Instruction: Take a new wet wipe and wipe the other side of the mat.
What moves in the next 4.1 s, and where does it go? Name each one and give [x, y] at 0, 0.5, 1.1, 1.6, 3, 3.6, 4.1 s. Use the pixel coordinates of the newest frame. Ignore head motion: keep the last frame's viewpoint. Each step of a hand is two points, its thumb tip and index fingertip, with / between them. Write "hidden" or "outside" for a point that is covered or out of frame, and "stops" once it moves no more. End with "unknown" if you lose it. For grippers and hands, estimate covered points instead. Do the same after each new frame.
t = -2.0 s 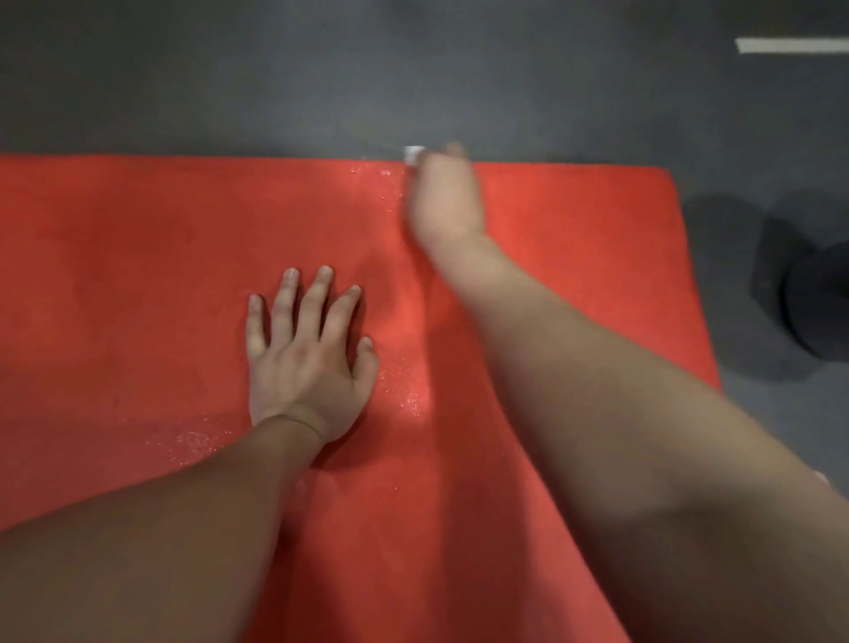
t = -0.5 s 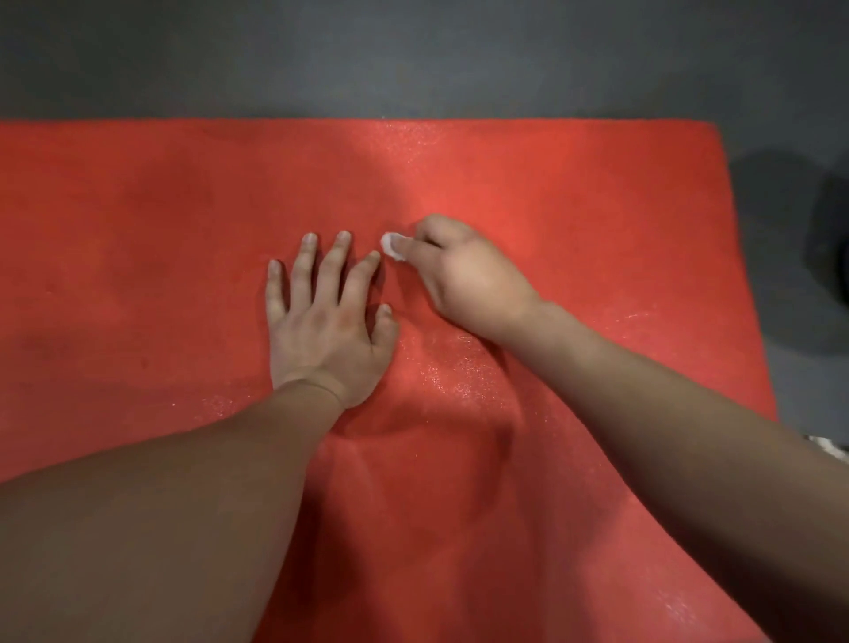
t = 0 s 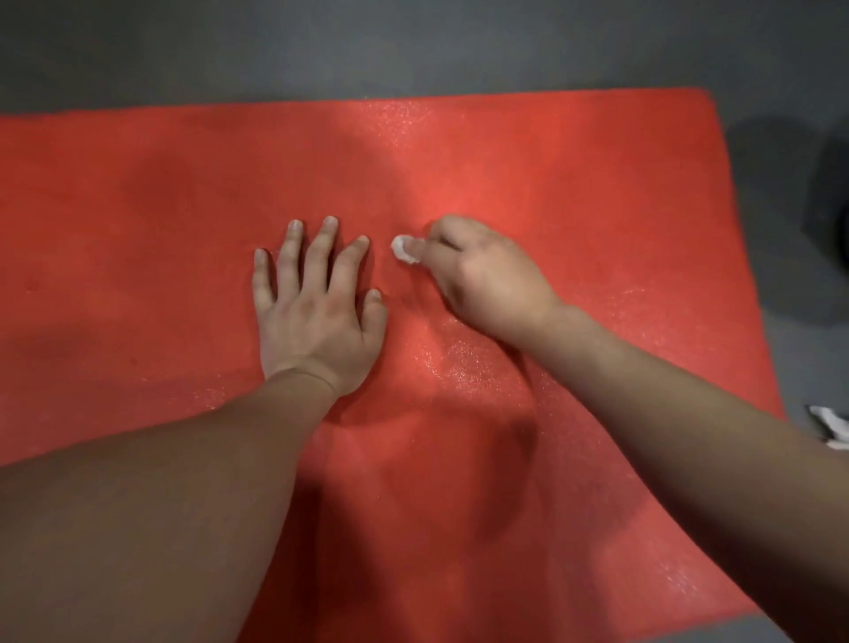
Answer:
crumpled white wet wipe: [405, 249] [412, 265] [430, 312] [432, 224] [377, 147] [278, 197] [283, 115]
left hand: [370, 291]/[354, 239] [368, 292]/[354, 240] [349, 300]/[329, 238] [314, 325]/[294, 269] stops
right hand: [410, 257]/[402, 239] [423, 276]/[409, 257] [442, 321]/[426, 304] [441, 229]/[439, 223] [391, 148]/[392, 162] [295, 210]/[286, 206] [292, 115]/[307, 133]

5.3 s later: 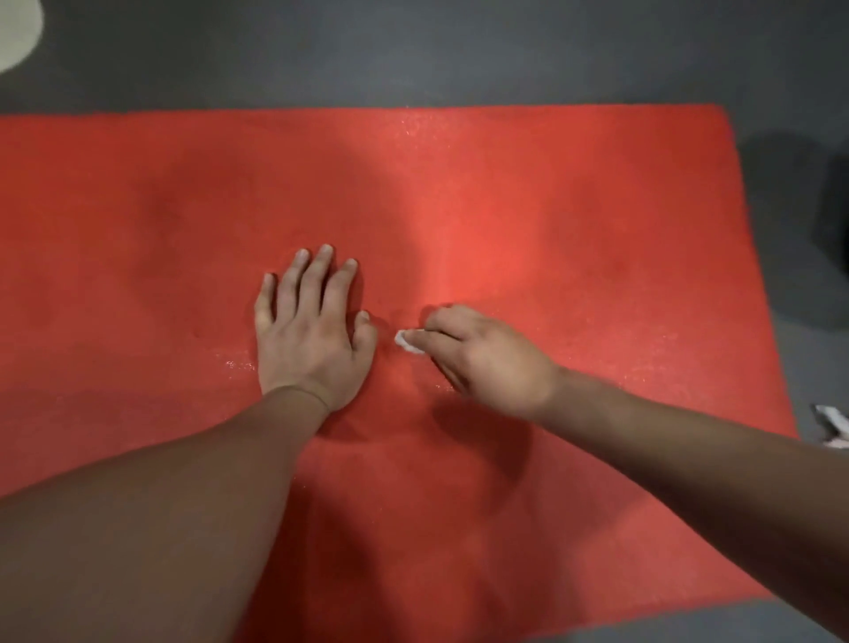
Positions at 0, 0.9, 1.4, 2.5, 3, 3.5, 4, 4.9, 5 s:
crumpled white wet wipe: [409, 341] [479, 292] [502, 321] [510, 385] [441, 474] [436, 479] [448, 349] [402, 449] [421, 508]
left hand: [358, 311]/[341, 261] [358, 313]/[343, 264] [361, 316]/[345, 267] [372, 555]/[389, 412] [361, 546]/[384, 410] [361, 546]/[382, 409] [360, 545]/[384, 409] [358, 542]/[367, 401] [357, 544]/[369, 402]
right hand: [427, 351]/[404, 331] [486, 300]/[477, 290] [509, 323]/[503, 321] [533, 401]/[514, 388] [459, 497]/[452, 485] [451, 522]/[438, 521] [468, 366]/[461, 361] [411, 461]/[405, 451] [425, 523]/[420, 509]

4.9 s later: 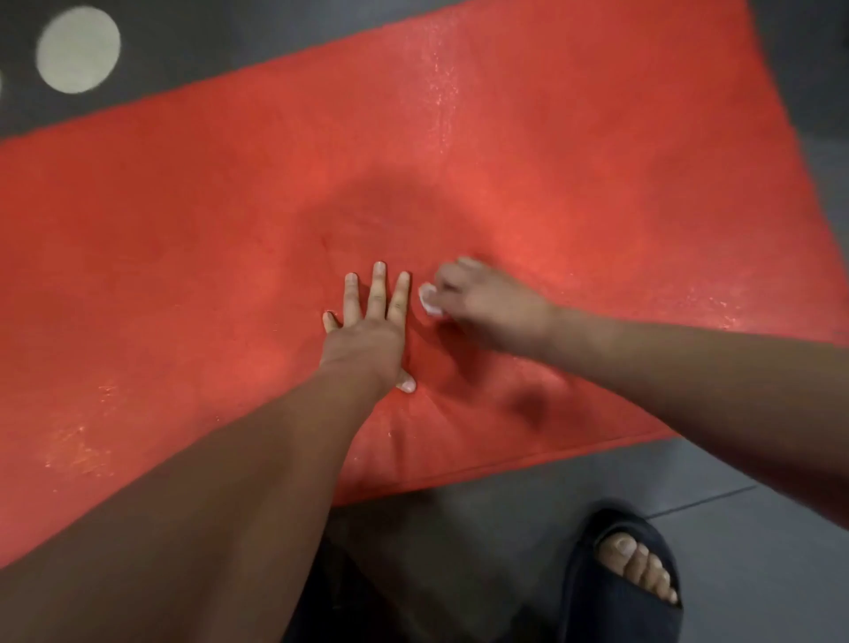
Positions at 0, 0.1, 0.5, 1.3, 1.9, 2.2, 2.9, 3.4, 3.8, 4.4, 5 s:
crumpled white wet wipe: [430, 300] [451, 342] [472, 291] [467, 261] [506, 319] [481, 388] [555, 332] [578, 380] [522, 347] [515, 396] [452, 369]
left hand: [409, 389]/[399, 273] [408, 391]/[401, 273] [410, 391]/[404, 273] [425, 435]/[414, 317] [424, 437]/[414, 317] [424, 439]/[414, 319] [423, 439]/[414, 319] [423, 439]/[414, 319] [425, 442]/[412, 320] [390, 464]/[374, 351] [374, 471]/[369, 358]
right hand: [438, 307]/[433, 303] [454, 350]/[452, 347] [477, 301]/[478, 302] [492, 267]/[474, 267] [525, 333]/[509, 326] [494, 398]/[483, 395] [563, 334]/[563, 333] [590, 404]/[585, 385] [535, 357]/[528, 349] [527, 407]/[524, 400] [465, 381]/[460, 378]

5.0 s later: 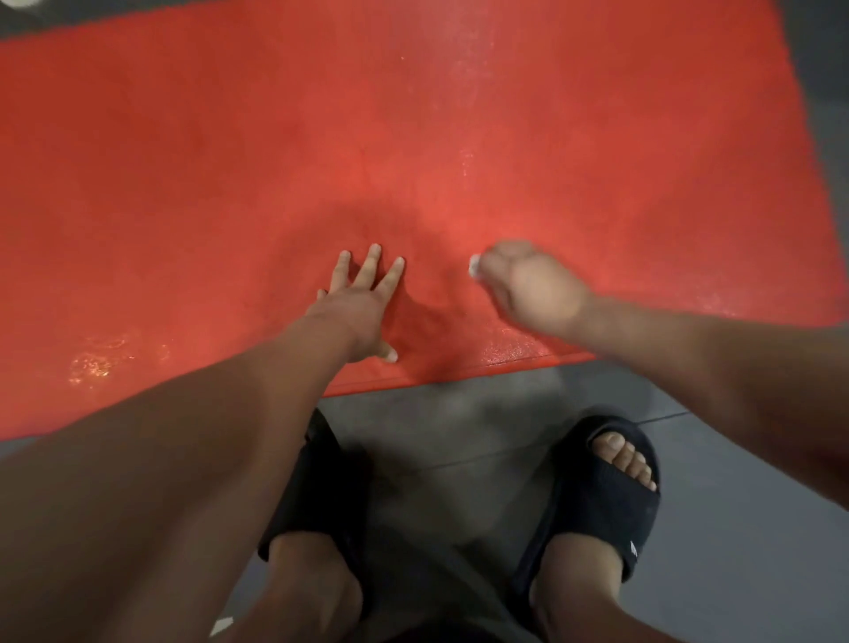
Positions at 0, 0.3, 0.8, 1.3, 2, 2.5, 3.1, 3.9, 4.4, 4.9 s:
crumpled white wet wipe: [475, 266] [487, 240] [468, 288] [466, 278] [447, 231] [429, 236] [454, 289] [485, 241] [480, 258] [482, 223]
left hand: [393, 360]/[396, 258] [390, 361]/[396, 257] [386, 360]/[396, 257] [389, 359]/[396, 256] [372, 342]/[368, 238] stops
right hand: [486, 278]/[481, 277] [496, 247]/[495, 245] [473, 289]/[480, 289] [471, 282]/[473, 280] [452, 242]/[453, 243] [440, 248]/[437, 246] [466, 303]/[452, 299] [497, 253]/[483, 225] [491, 258]/[476, 244] [491, 240]/[486, 219]

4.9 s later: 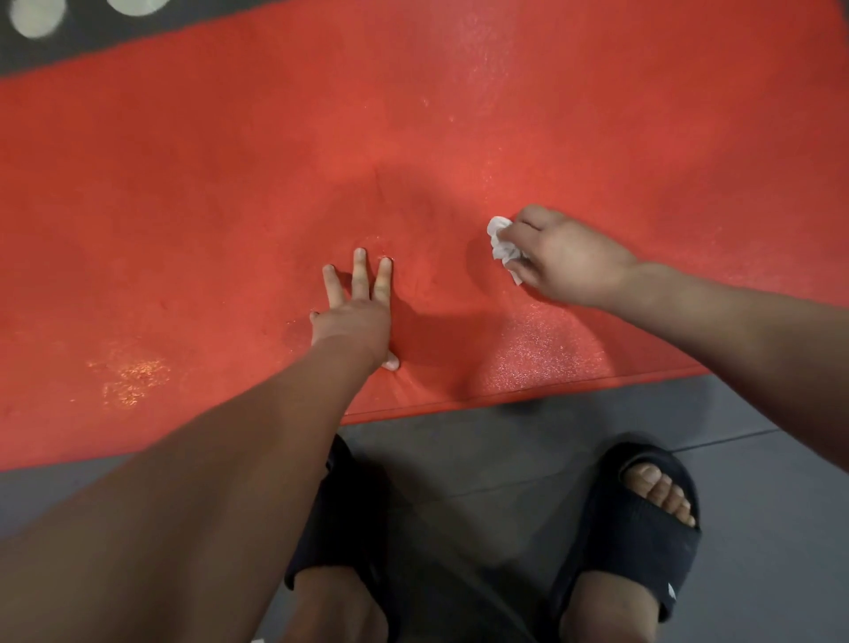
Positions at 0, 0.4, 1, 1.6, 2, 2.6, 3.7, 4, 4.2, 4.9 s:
crumpled white wet wipe: [503, 244] [489, 237] [480, 338] [447, 278] [429, 306] [427, 226] [460, 407] [484, 289] [481, 383] [480, 259]
left hand: [391, 370]/[381, 261] [391, 370]/[382, 260] [392, 370]/[382, 260] [391, 369]/[382, 259] [391, 369]/[384, 259] [391, 368]/[383, 257] [389, 371]/[384, 259] [390, 369]/[385, 258] [389, 369]/[384, 258] [374, 299]/[371, 265]
right hand: [513, 262]/[506, 240] [513, 263]/[492, 256] [483, 351]/[480, 346] [459, 283]/[449, 284] [432, 318]/[444, 318] [445, 242]/[436, 234] [469, 415]/[460, 410] [490, 302]/[486, 302] [492, 397]/[476, 389] [483, 246]/[479, 265]

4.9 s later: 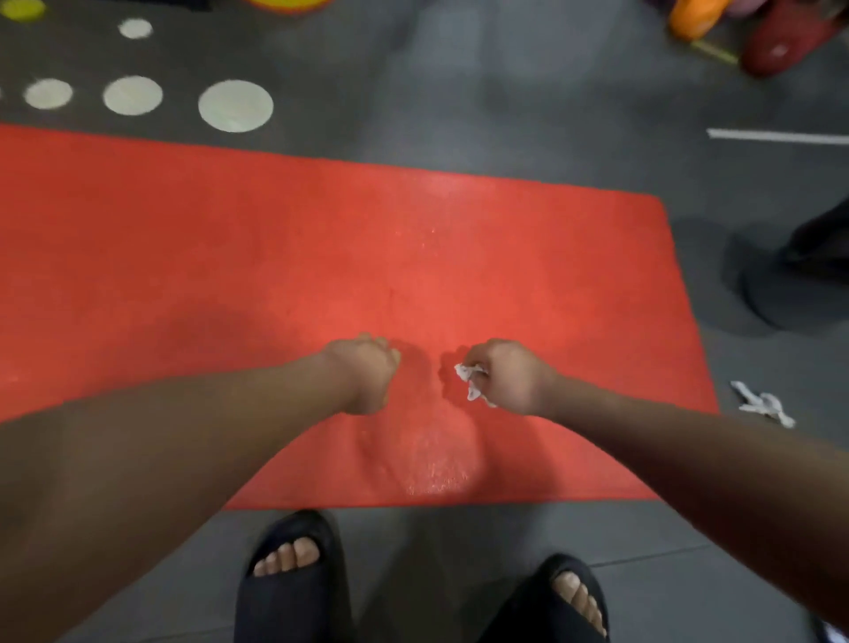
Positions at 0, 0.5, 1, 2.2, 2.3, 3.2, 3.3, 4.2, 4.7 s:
crumpled white wet wipe: [472, 381] [412, 368] [424, 335] [456, 299] [474, 290] [422, 270] [443, 264] [426, 250] [435, 226]
left hand: [384, 394]/[382, 366] [391, 351]/[388, 308] [385, 353]/[384, 309] [390, 266]/[381, 255] stops
right hand: [476, 371]/[471, 385] [419, 376]/[410, 367] [428, 343]/[425, 336] [461, 304]/[459, 296] [482, 295]/[478, 288] [423, 275]/[424, 274] [444, 268]/[443, 266] [427, 254]/[425, 249] [437, 233]/[439, 230]

